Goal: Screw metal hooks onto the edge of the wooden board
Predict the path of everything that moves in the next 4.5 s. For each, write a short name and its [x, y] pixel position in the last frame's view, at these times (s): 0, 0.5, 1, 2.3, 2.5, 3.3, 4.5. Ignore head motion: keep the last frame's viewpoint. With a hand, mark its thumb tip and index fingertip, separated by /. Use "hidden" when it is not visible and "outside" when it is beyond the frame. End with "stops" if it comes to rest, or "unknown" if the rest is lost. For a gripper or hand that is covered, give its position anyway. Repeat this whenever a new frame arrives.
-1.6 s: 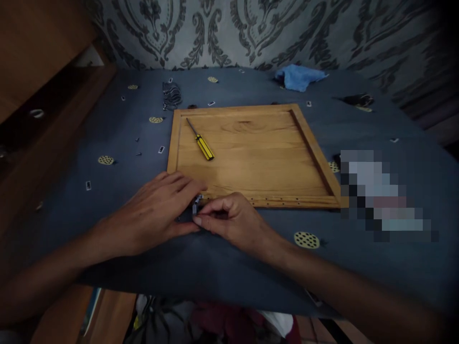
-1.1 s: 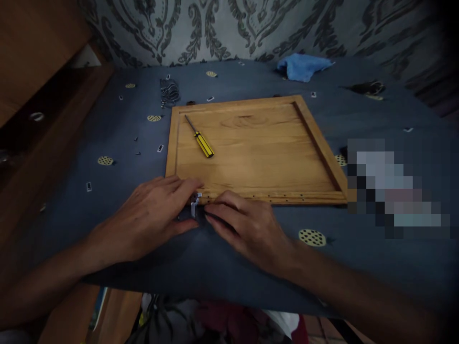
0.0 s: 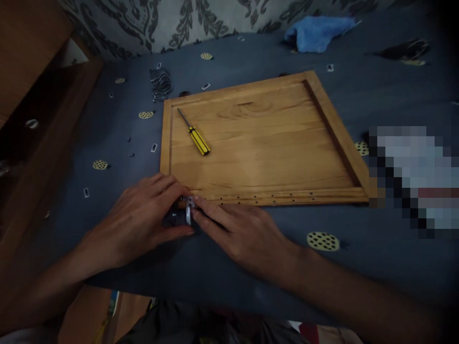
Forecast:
right hand: [205, 220]/[193, 212] [207, 221]/[192, 212] [214, 219]/[192, 211] [210, 218]/[195, 212] [216, 219]/[194, 210] [211, 219]/[193, 211] [209, 219]/[193, 212]

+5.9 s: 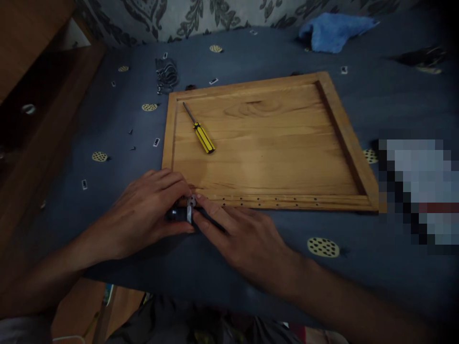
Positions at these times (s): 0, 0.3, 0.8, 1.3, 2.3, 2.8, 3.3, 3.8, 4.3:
silver metal hook: [190, 208] [191, 210] [189, 208] [188, 208] [189, 209] [190, 208] [145, 141] stops
left hand: [197, 222]/[190, 203] [195, 232]/[189, 197] [186, 225]/[181, 194] [195, 225]/[189, 203] [195, 222]/[190, 202] [196, 224]/[191, 204] [157, 152]/[146, 145] [160, 96]/[156, 90] [168, 92]/[166, 81]
right hand: [211, 219]/[193, 211] [212, 219]/[193, 211] [217, 220]/[193, 213] [214, 218]/[195, 213] [217, 221]/[200, 213] [223, 219]/[194, 206] [227, 215]/[200, 206] [226, 215]/[199, 207] [223, 214]/[199, 206]

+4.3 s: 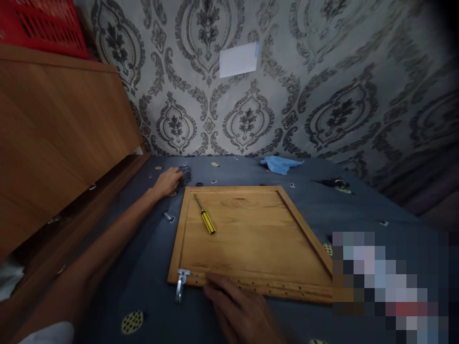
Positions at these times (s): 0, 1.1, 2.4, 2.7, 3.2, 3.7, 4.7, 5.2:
silver metal hook: hidden [196, 269] [196, 284] stops
left hand: [185, 183]/[184, 176] [195, 269]/[201, 263] [201, 307]/[191, 283] [196, 307]/[196, 281] [198, 308]/[200, 279] [198, 306]/[201, 279] [196, 306]/[198, 272] unknown
right hand: [224, 301]/[201, 288] [209, 301]/[197, 273] [192, 298]/[199, 327] [207, 300]/[200, 308] [209, 306]/[195, 290] [214, 309]/[197, 289] [215, 310]/[197, 290] [218, 308]/[196, 288]

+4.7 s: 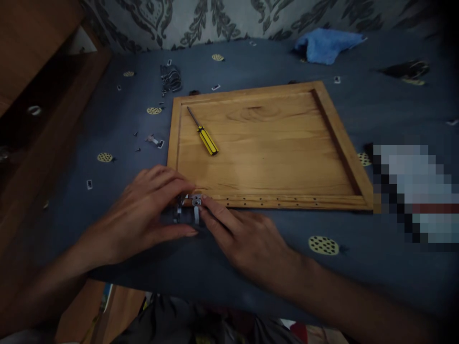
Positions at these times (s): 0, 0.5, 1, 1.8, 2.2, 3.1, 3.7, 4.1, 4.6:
silver metal hook: [196, 207] [197, 206] [199, 197] [197, 206] stops

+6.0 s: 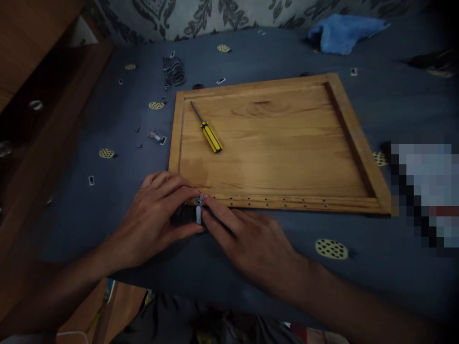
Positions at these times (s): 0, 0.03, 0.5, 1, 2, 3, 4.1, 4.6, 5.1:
silver metal hook: [199, 207] [199, 207] [199, 209] [199, 207] [198, 208] [198, 208] [197, 211] [196, 209] [149, 172]
left hand: [207, 223]/[202, 199] [207, 223]/[202, 200] [207, 223]/[201, 200] [205, 223]/[202, 199] [188, 223]/[187, 197] [195, 229]/[189, 188] [203, 224]/[202, 200] [200, 221]/[198, 197] [165, 183]/[154, 164]
right hand: [220, 223]/[199, 210] [220, 223]/[199, 210] [220, 222]/[201, 211] [221, 222]/[200, 211] [226, 221]/[201, 211] [226, 221]/[200, 211] [236, 207]/[215, 210] [217, 219]/[209, 214] [223, 213]/[211, 213]

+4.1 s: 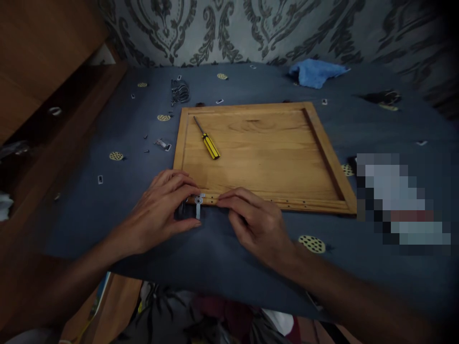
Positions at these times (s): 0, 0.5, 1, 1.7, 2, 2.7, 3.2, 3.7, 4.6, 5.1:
silver metal hook: [199, 205] [198, 203] [163, 170] [151, 165] stops
left hand: [202, 221]/[202, 198] [200, 217]/[199, 196] [170, 182]/[161, 165] [155, 170]/[147, 159] [162, 108]/[158, 108] [176, 102]/[174, 93] [160, 120]/[158, 116] [162, 117]/[158, 116] [160, 123]/[157, 120] [165, 125]/[164, 120]
right hand: [232, 205]/[213, 208] [215, 214]/[208, 211] [220, 209]/[210, 210] [228, 208]/[211, 208] stops

